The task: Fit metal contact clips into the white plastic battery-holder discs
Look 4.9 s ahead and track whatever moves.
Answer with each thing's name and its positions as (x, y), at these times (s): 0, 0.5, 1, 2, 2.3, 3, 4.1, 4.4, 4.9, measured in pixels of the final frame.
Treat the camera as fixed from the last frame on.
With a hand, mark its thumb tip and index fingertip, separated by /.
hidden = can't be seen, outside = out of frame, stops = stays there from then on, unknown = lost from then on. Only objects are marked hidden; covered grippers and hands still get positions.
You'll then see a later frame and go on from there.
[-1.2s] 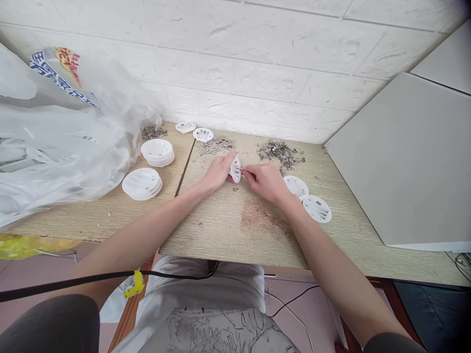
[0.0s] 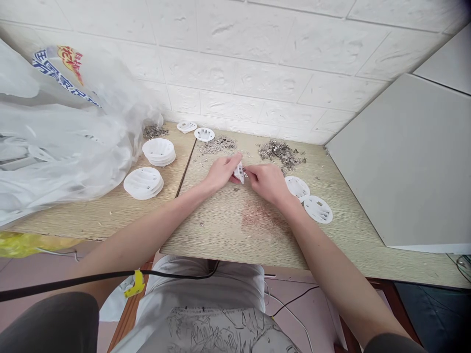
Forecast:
left hand: (244, 152)/(243, 172) (247, 154)/(243, 175) (248, 156)/(244, 176) (246, 149)/(247, 167) (251, 163)/(250, 168) (243, 161)/(244, 158) (247, 154)/(250, 163) stops
right hand: (253, 174)/(249, 182) (252, 174)/(249, 184) (251, 173)/(249, 184) (253, 164)/(251, 164) (251, 166)/(249, 167) (249, 165)/(254, 173) (254, 166)/(251, 176) (253, 167)/(250, 176) (255, 170)/(251, 180)

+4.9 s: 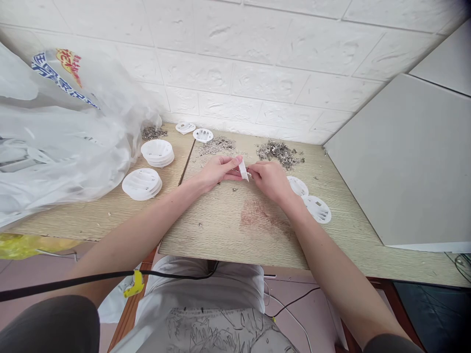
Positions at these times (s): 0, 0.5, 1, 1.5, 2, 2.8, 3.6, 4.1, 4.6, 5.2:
white plastic battery-holder disc: (244, 170) (243, 168) (244, 170) (244, 170) (244, 168) (239, 177) (238, 178) (238, 179) (231, 174) (218, 182)
left hand: (245, 156)/(248, 166) (245, 155)/(249, 165) (244, 155)/(246, 166) (246, 158)/(246, 168) (245, 155)/(246, 165) (242, 172)/(242, 164) (247, 174)/(246, 166) (246, 173)/(245, 169) (233, 167)/(234, 166) (223, 174)/(225, 175)
right hand: (253, 170)/(250, 180) (253, 169)/(249, 178) (254, 170)/(251, 179) (254, 171)/(248, 178) (252, 169)/(248, 178) (243, 167)/(240, 167) (245, 166)/(249, 175) (245, 167)/(249, 177) (251, 162)/(252, 169) (252, 162)/(254, 170)

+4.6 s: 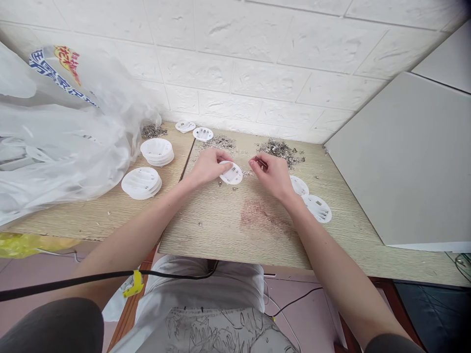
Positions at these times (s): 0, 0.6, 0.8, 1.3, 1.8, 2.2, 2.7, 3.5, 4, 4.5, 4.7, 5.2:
white plastic battery-holder disc: (231, 174) (218, 181) (218, 183) (215, 184) (204, 189) (203, 188) (204, 193) (230, 168) (233, 166) (234, 162) (237, 164) (250, 166)
metal tweezers: (260, 163) (260, 163) (260, 163) (258, 164) (257, 166) (254, 168) (248, 172) (247, 169) hidden hidden hidden hidden
left hand: (233, 166)/(234, 165) (223, 173)/(225, 174) (220, 176)/(223, 175) (216, 179)/(217, 178) (205, 182)/(206, 183) (204, 183)/(206, 183) (202, 185)/(205, 185) (231, 160)/(232, 165) (235, 157)/(234, 158) (234, 157)/(231, 157) (238, 159)/(234, 159) (244, 163)/(241, 163)
right hand: (252, 161)/(252, 169) (252, 161)/(254, 169) (252, 161)/(253, 169) (251, 162)/(251, 169) (249, 164)/(248, 171) (249, 166)/(247, 173) (244, 168)/(244, 177) (248, 169)/(238, 166) (246, 171)/(239, 175) (243, 159)/(242, 150) (228, 176)/(236, 148) (240, 170)/(242, 152)

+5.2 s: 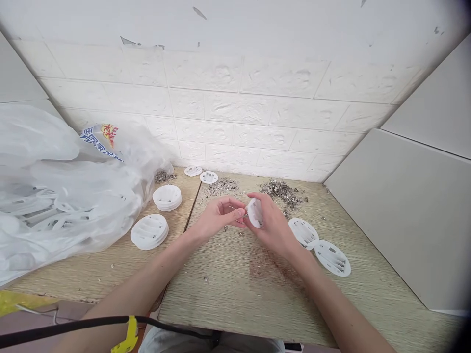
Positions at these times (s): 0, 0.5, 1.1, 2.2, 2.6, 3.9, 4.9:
white plastic battery-holder disc: (255, 213) (332, 241) (317, 246) (341, 254) stops
metal tweezers: hidden (252, 217) (252, 217) (250, 207) (275, 197) (268, 207) (271, 202)
white plastic battery-holder disc: (149, 230) (149, 230) (155, 228) (204, 229) (247, 216) (241, 212) (245, 220)
left hand: (249, 212)/(246, 210) (207, 215)/(211, 211) (166, 232)/(169, 210) (214, 232)/(218, 217) (254, 220)/(257, 197) (253, 221)/(246, 197) (254, 233)/(254, 200)
right hand: (246, 216)/(246, 197) (313, 238)/(319, 226) (298, 242)/(299, 231) (259, 206)/(253, 211) (267, 203)/(267, 202) (260, 206)/(262, 211) (259, 205)/(258, 203)

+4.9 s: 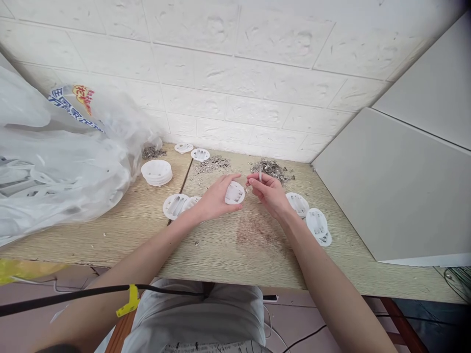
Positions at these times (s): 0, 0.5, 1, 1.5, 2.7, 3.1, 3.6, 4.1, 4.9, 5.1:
metal tweezers: (260, 176) (254, 181) (253, 181) (250, 181) (258, 180) (257, 180) (256, 180) (245, 184) stops
left hand: (242, 206)/(244, 175) (241, 206)/(240, 171) (242, 209)/(243, 171) (244, 201)/(235, 174) (250, 204)/(249, 180) (252, 204)/(254, 184) (249, 204)/(250, 183) (241, 189)/(245, 186) (239, 188)/(239, 189) (239, 189)/(239, 189)
right hand: (248, 179)/(247, 179) (242, 186)/(239, 182) (241, 186)/(245, 187) (241, 186)/(244, 190) (245, 182)/(249, 187) (244, 184)/(244, 184) (243, 185)/(247, 186) (240, 188)/(241, 189) (235, 189)/(236, 191) (235, 189)/(237, 192)

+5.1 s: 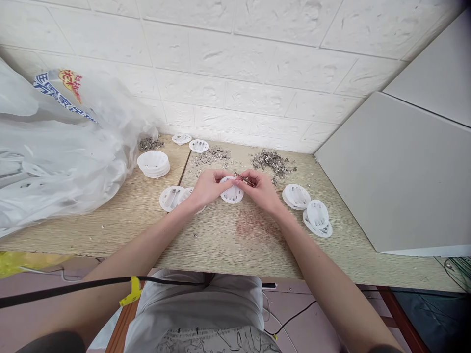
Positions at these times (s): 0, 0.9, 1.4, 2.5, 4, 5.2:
white plastic battery-holder disc: (232, 190) (229, 190) (229, 191) (232, 179) (229, 182) (230, 183)
left hand: (238, 181)/(238, 180) (237, 179)/(238, 180) (237, 180)/(238, 179) (230, 176)/(238, 177) stops
right hand: (234, 180)/(236, 183) (233, 180)/(236, 183) (234, 182)/(237, 184) (240, 173)/(242, 180) (236, 179)/(242, 186) (236, 178)/(241, 185)

